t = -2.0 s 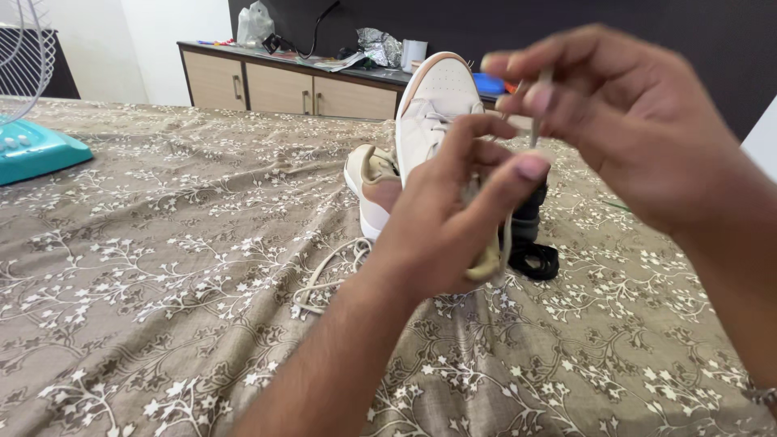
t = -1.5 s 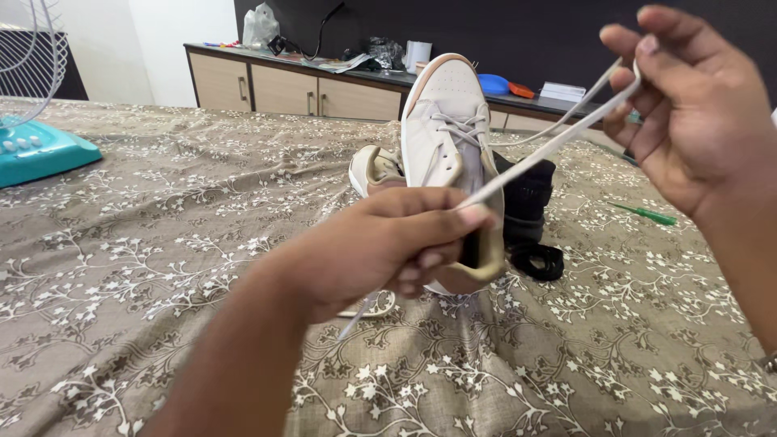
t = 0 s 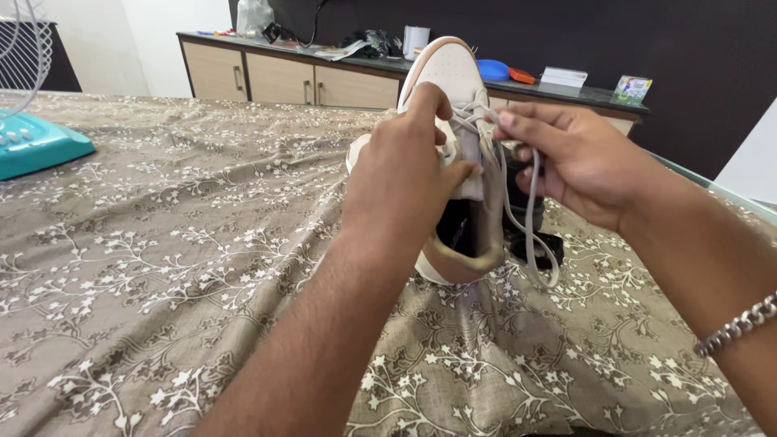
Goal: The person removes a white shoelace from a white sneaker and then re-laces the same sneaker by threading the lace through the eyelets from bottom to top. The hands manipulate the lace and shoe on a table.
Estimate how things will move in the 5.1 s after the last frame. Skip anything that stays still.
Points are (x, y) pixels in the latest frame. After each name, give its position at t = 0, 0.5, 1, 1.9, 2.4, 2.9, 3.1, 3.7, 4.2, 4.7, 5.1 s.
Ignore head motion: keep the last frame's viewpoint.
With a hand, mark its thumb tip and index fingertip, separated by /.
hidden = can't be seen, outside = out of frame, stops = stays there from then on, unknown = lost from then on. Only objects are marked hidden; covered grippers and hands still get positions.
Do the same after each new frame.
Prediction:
white shoelace: (532, 194) (505, 196) (500, 201) (497, 207) (503, 219) (426, 145) (421, 155) (418, 174) (430, 176) (425, 181) (391, 150)
left hand: (475, 164)/(443, 120) (439, 151)/(402, 116) (422, 148)/(385, 122) (437, 146)/(400, 124) (431, 143)/(398, 116) (406, 142)/(377, 139) (400, 158)/(386, 152) (380, 160)/(381, 158) (429, 187)/(425, 183) (420, 192)/(424, 197) (368, 147)/(391, 158)
right hand: (508, 119)/(486, 128) (465, 128)/(452, 127) (456, 142)/(454, 145) (451, 144)/(449, 144) (449, 151)/(456, 142) (437, 164)/(448, 141) (441, 166)/(449, 147) (450, 167)/(453, 150) (443, 172)/(455, 149) (429, 179)/(455, 146) (420, 184)/(457, 145)

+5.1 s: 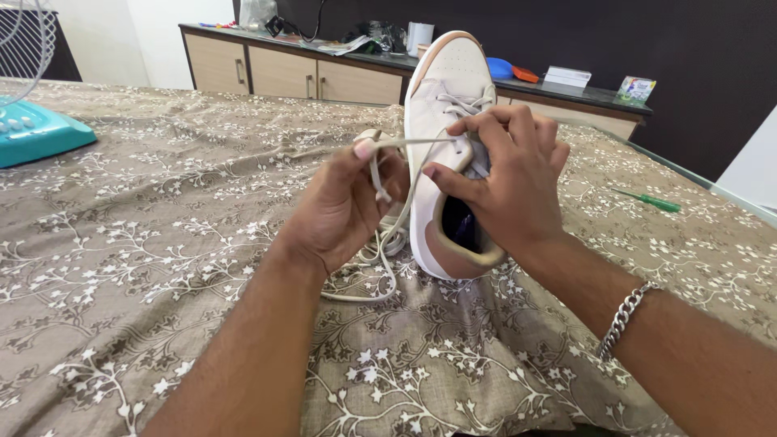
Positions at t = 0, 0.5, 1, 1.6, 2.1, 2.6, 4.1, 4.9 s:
white shoelace: (395, 143) (408, 180) (408, 178) (380, 177) (410, 185) (367, 181) (400, 227) (371, 155)
left hand: (371, 140)/(394, 151) (373, 139)/(375, 166) (406, 177)/(405, 191) (331, 122)/(347, 148) (416, 184)/(413, 199) (353, 127)/(368, 135) (413, 203)/(412, 242) (364, 163)/(341, 171)
right hand: (423, 178)/(461, 139) (419, 183)/(461, 140) (419, 182)/(461, 139) (421, 182)/(463, 141) (421, 181)/(463, 139) (420, 181)/(461, 140) (422, 180)/(481, 128) (418, 183)/(468, 138)

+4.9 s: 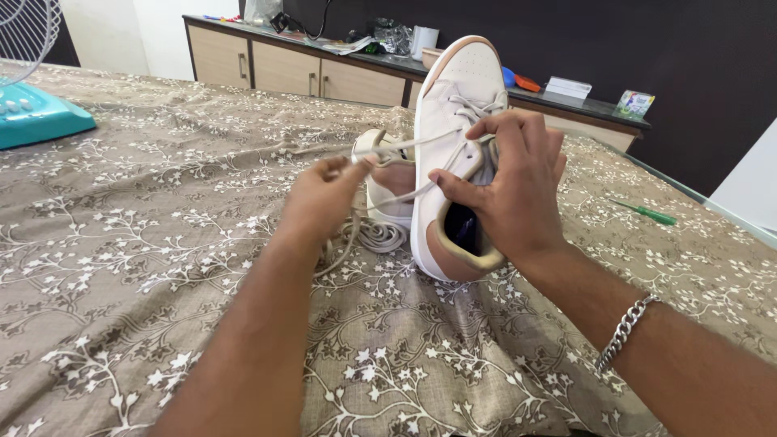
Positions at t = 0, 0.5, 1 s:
white shoelace: (378, 154) (330, 129) (446, 102)
left hand: (371, 162)/(346, 169) (131, 53)/(161, 67) (442, 119)/(469, 99)
right hand: (425, 183)/(475, 141) (426, 183)/(464, 144) (468, 132)/(487, 88)

